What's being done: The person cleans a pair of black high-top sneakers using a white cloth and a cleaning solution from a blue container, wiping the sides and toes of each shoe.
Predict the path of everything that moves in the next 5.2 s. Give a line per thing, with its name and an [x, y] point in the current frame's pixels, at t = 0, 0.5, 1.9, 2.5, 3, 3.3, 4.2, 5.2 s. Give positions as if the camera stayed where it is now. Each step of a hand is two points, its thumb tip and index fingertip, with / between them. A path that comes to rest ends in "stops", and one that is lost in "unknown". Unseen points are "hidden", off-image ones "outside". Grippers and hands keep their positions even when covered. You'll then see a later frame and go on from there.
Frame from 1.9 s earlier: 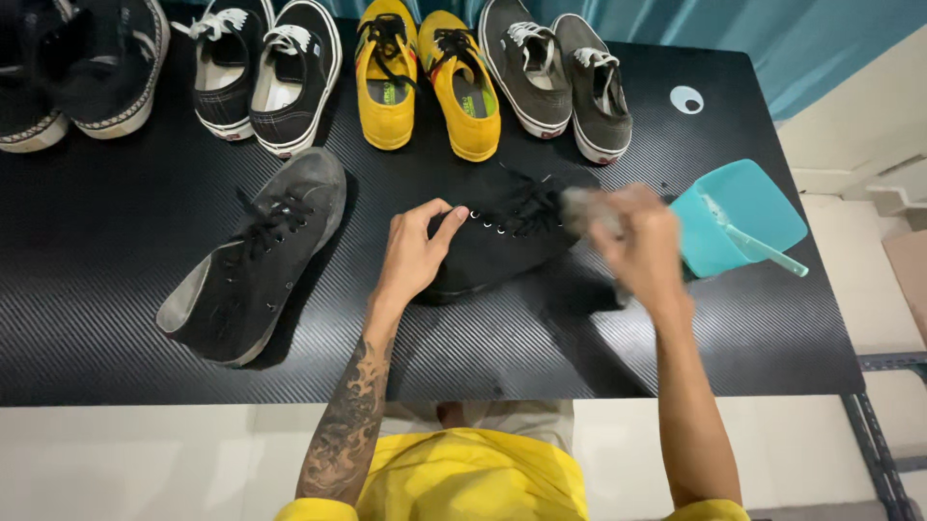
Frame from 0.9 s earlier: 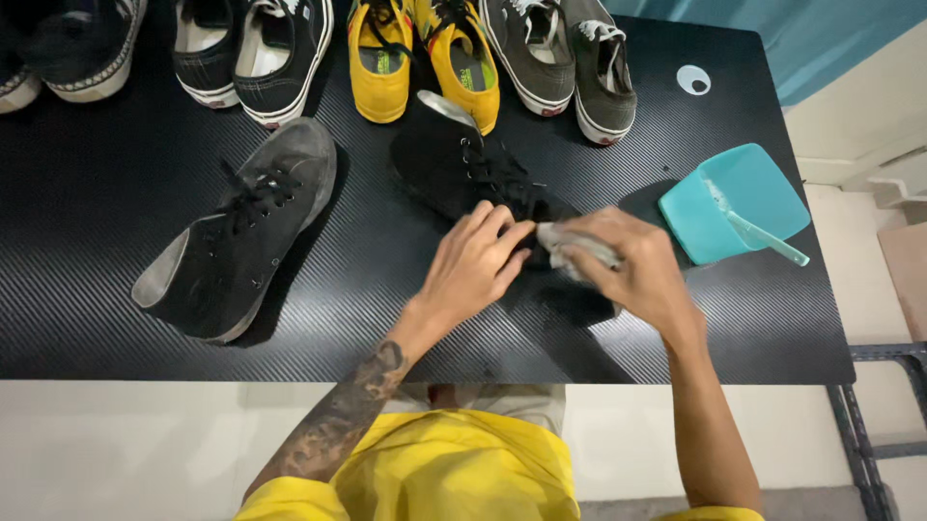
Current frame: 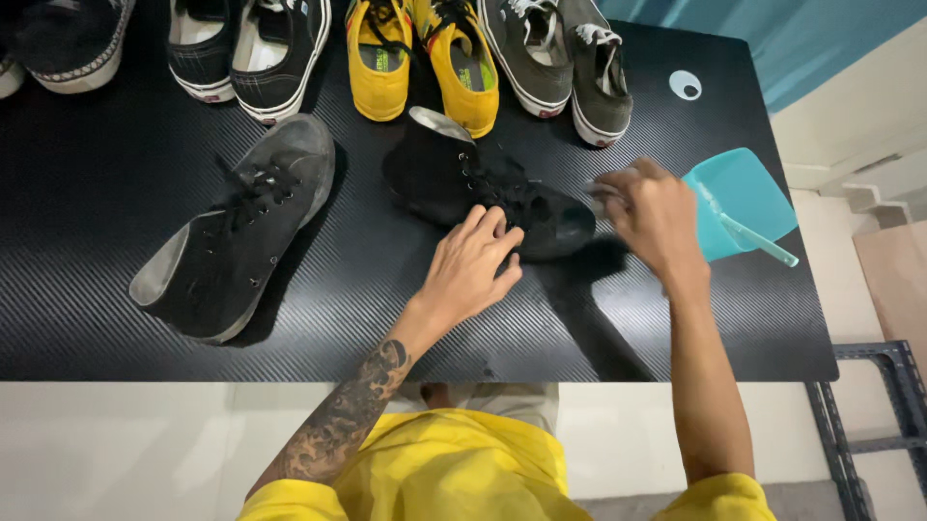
black high-top sneaker: [478, 195] [481, 190] [496, 223] [519, 219] [525, 214] stops
white cloth: [604, 195] [577, 230] [561, 262] [580, 274] [547, 294] [559, 281] [555, 271] [556, 267]
left hand: [517, 258]/[512, 251] [516, 261]/[510, 253] [482, 227]/[451, 191] [520, 209]/[498, 177] [515, 304]/[489, 251] stops
right hand: [605, 203]/[596, 186] [572, 228]/[568, 215] [531, 221]/[527, 219] [569, 228]/[569, 223] [533, 287]/[529, 266] [546, 264]/[541, 254] [546, 261]/[544, 249] [539, 256]/[535, 243]

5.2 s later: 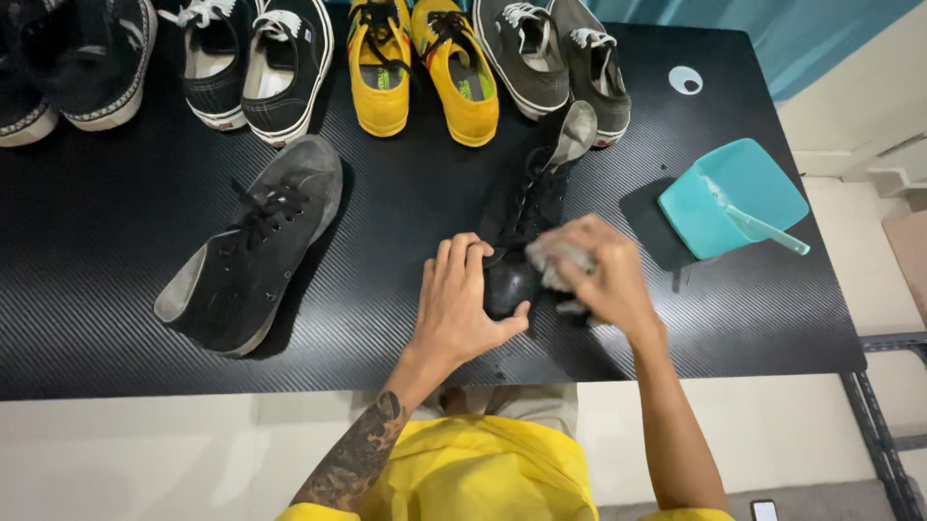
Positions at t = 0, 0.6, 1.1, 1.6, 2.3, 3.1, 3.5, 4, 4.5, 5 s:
black high-top sneaker: [529, 214] [541, 222] [544, 232] [552, 239] [548, 228] [545, 235] [545, 239] [548, 255] [548, 264] [539, 258]
white cloth: [559, 266] [547, 278] [610, 273] [585, 282] [561, 273] [565, 277] [553, 288] [618, 314] [619, 263] [625, 254]
left hand: [521, 310]/[491, 258] [495, 313]/[483, 252] [540, 262]/[515, 241] [511, 255]/[507, 260] [502, 263]/[493, 265] [503, 270]/[493, 267] [501, 265]/[490, 264] [579, 236]/[581, 218] [574, 229]/[569, 236] [567, 225]/[569, 231]
right hand: [542, 256]/[537, 244] [540, 274]/[528, 255] [597, 258]/[594, 241] [572, 264]/[567, 246] [550, 263]/[549, 246] [558, 271]/[556, 253] [541, 279]/[535, 267] [598, 297]/[602, 282] [619, 241]/[628, 236] [632, 242]/[637, 231]

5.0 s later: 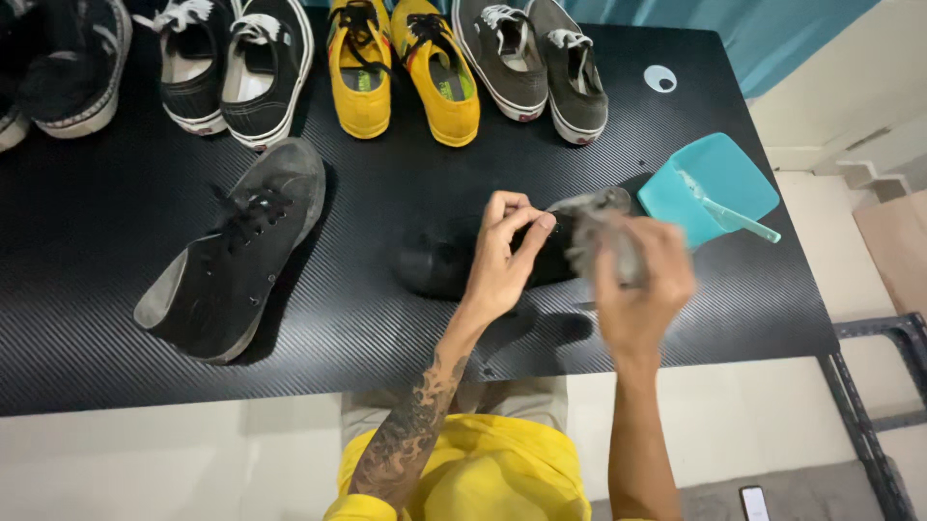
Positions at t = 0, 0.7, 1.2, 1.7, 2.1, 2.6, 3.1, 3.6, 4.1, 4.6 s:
black high-top sneaker: [521, 253] [516, 252] [511, 236] [489, 248] [483, 244] [485, 239] [478, 242] [481, 243] stops
white cloth: [604, 246] [577, 257] [636, 243] [572, 274] [569, 255] [612, 233] [565, 260] [614, 249] [623, 278] [540, 314]
left hand: [547, 220]/[550, 226] [544, 216]/[545, 221] [524, 199]/[521, 214] [566, 213]/[536, 229] [559, 208]/[537, 230] [556, 209]/[536, 228] [556, 205]/[538, 229] [556, 212]/[531, 227] [443, 239]/[425, 210] [398, 276]/[350, 238]
right hand: [611, 234]/[614, 223] [568, 239]/[575, 226] [637, 221]/[650, 213] [569, 253]/[579, 244] [566, 237]/[573, 229] [618, 217]/[624, 205] [561, 241]/[565, 229] [617, 226]/[633, 197] [638, 289]/[617, 234] [580, 267]/[610, 209]

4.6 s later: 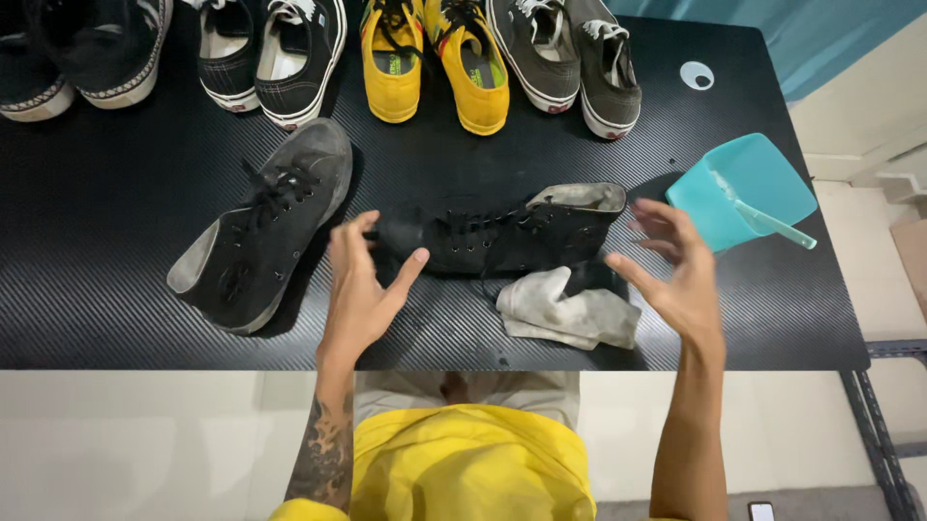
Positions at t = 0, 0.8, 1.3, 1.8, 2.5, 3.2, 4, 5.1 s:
black high-top sneaker: [500, 236] [616, 208] [659, 225] stops
dusty black high-top sneaker: [265, 230] [265, 230] [265, 230] [265, 230] [265, 230] [277, 220] [438, 223] [436, 225]
white cloth: [565, 311] [565, 311] [565, 311] [565, 311] [548, 192] [569, 212] stops
left hand: [421, 257]/[376, 217] [537, 137]/[522, 95] [623, 135]/[616, 110] [616, 159]/[613, 123] [403, 276]/[415, 254] [413, 307]/[410, 304] [471, 305]/[436, 263] [435, 227]/[418, 216]
right hand: [605, 260]/[639, 202] [649, 245]/[683, 238] [676, 273]/[701, 286] [690, 280]/[748, 286] [541, 225]/[570, 170] [271, 198]/[258, 209] [483, 224]/[442, 216] [463, 238]/[458, 231]

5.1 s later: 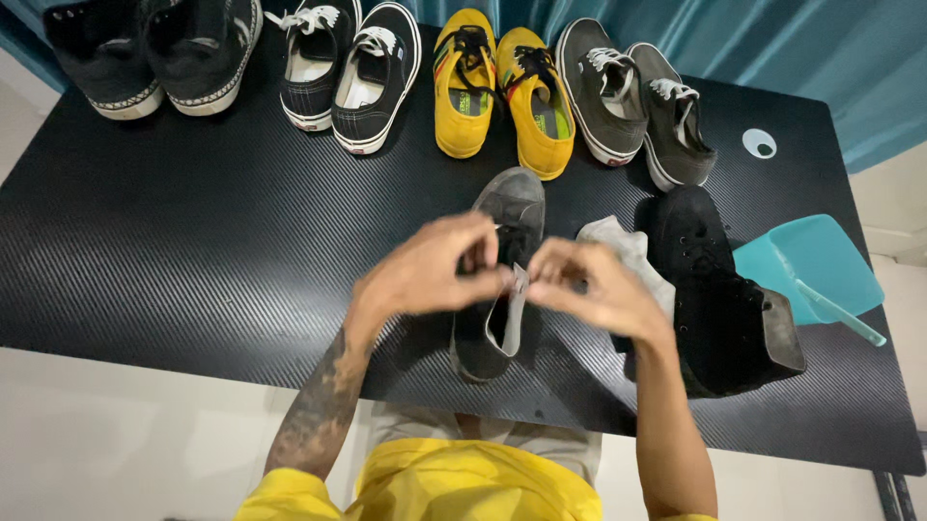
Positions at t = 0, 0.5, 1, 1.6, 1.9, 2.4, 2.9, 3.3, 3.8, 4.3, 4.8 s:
left hand: [507, 280]/[489, 265] [463, 289]/[444, 297] [475, 270]/[492, 278] [497, 268]/[502, 266] [475, 249]/[482, 253] [412, 241]/[418, 263] [556, 329]/[535, 299] [535, 331]/[491, 333] [533, 337]/[485, 335] [531, 336]/[487, 333] [481, 278]/[503, 253]
right hand: [531, 292]/[525, 283] [573, 302]/[575, 311] [572, 299]/[551, 280] [569, 303]/[561, 275] [565, 305]/[569, 271] [572, 302]/[578, 270] [576, 275]/[553, 268] [594, 246]/[581, 253] [617, 246]/[615, 205] [593, 241]/[614, 203] [562, 271]/[531, 244]

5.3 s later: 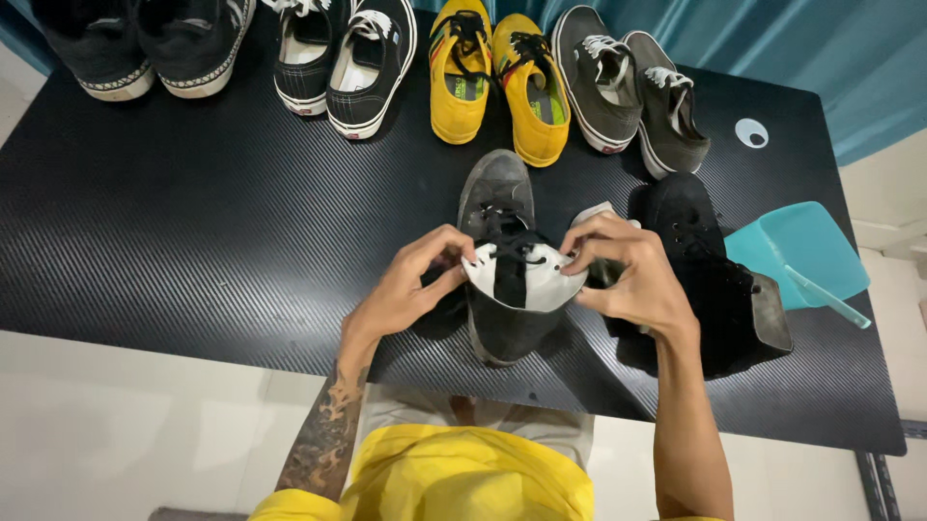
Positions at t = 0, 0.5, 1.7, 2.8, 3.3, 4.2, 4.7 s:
left hand: [470, 267]/[477, 260] [442, 263]/[455, 258] [468, 264]/[477, 258] [504, 256]/[500, 257] [499, 264]/[496, 258] [470, 255]/[479, 228] [520, 287]/[490, 280]
right hand: [569, 290]/[569, 279] [567, 298]/[582, 288] [514, 263]/[515, 270] [524, 263]/[520, 269] [524, 264]/[519, 262] [520, 266]/[522, 270] [540, 278]/[550, 277]

